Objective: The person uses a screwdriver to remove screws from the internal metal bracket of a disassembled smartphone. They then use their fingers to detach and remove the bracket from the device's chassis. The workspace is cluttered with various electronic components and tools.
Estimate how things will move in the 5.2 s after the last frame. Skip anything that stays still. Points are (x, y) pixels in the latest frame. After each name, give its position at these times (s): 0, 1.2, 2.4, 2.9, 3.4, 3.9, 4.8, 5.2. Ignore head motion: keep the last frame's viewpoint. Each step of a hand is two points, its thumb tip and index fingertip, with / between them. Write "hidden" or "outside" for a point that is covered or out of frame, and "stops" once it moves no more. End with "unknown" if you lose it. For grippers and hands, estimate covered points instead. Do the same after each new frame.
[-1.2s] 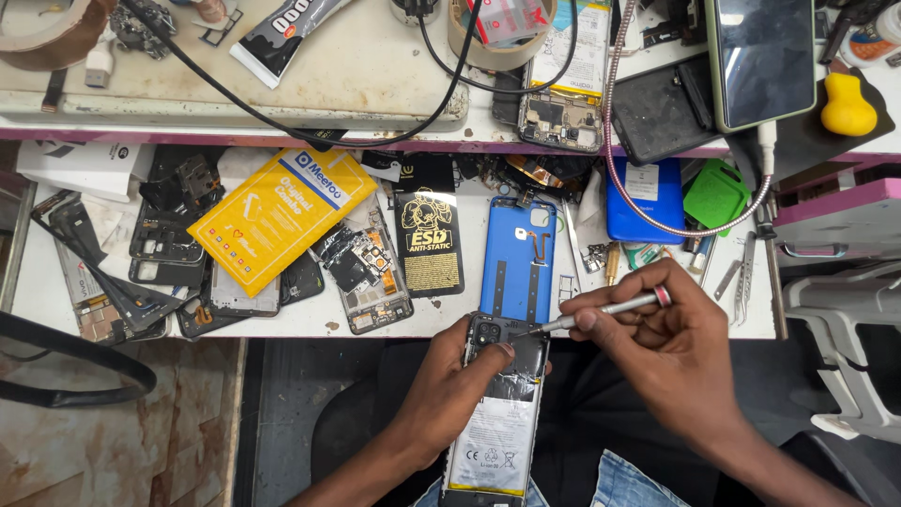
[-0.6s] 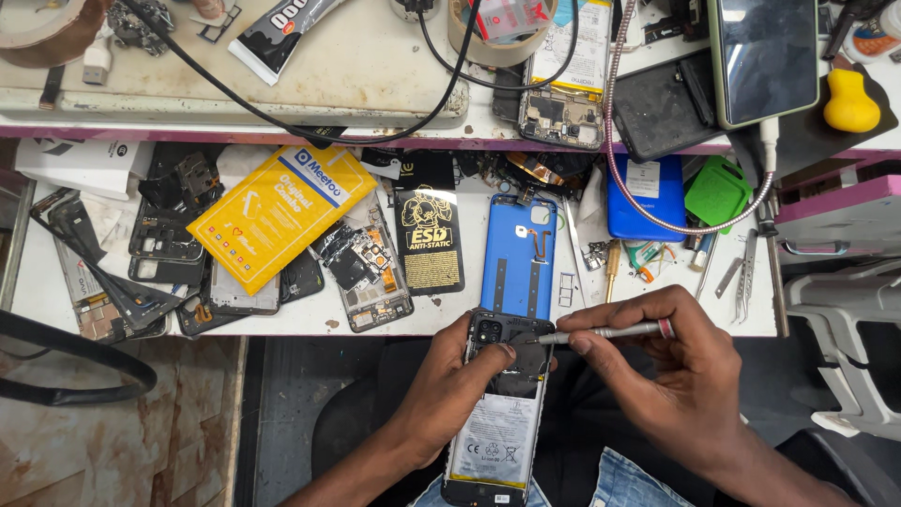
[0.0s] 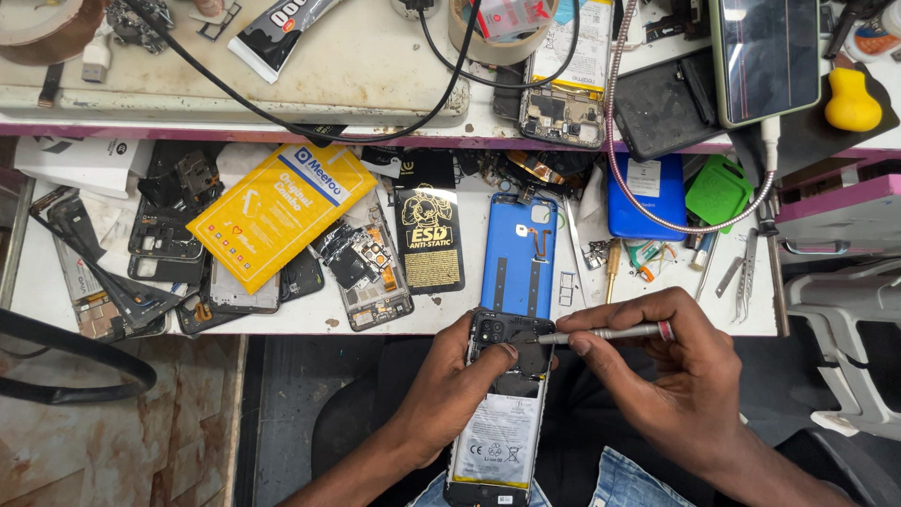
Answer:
silver precision screwdriver: (600, 334) (603, 328) hidden (596, 267) (585, 260) (581, 262) (606, 280) (599, 315)
left hand: (510, 350)/(527, 327) (518, 354)/(534, 336) (518, 359)/(529, 346) (512, 352)/(519, 344) (513, 356)/(519, 346) (515, 356)/(521, 346) (494, 335)/(503, 327) (505, 337)/(513, 325)
right hand: (588, 338)/(614, 322) (589, 333)/(618, 313) (546, 377)/(567, 360) (606, 276)/(610, 269) (595, 271)/(598, 260) (590, 269)/(591, 261) (616, 280)/(619, 269) (606, 324)/(623, 303)

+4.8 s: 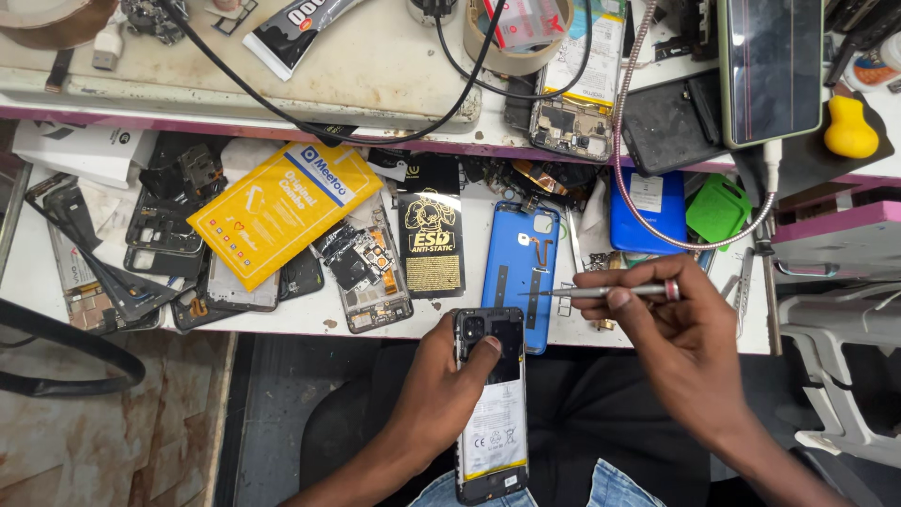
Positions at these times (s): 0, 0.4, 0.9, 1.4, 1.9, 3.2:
opened smartphone with exposed battery: (491, 404) (499, 406) (491, 410) (507, 411) (512, 403) (496, 409)
silver precision screwdriver: (610, 292) (603, 326) (617, 280) (584, 287) (588, 291) (595, 276)
left hand: (496, 343)/(504, 335) (508, 345)/(516, 333) (504, 350)/(512, 343) (521, 361)/(521, 306) (524, 348)/(522, 296) (515, 349)/(524, 350)
right hand: (620, 292)/(622, 281) (610, 335)/(626, 314) (613, 286)/(625, 272) (588, 289)/(597, 279) (589, 297)/(598, 284) (596, 281)/(608, 269)

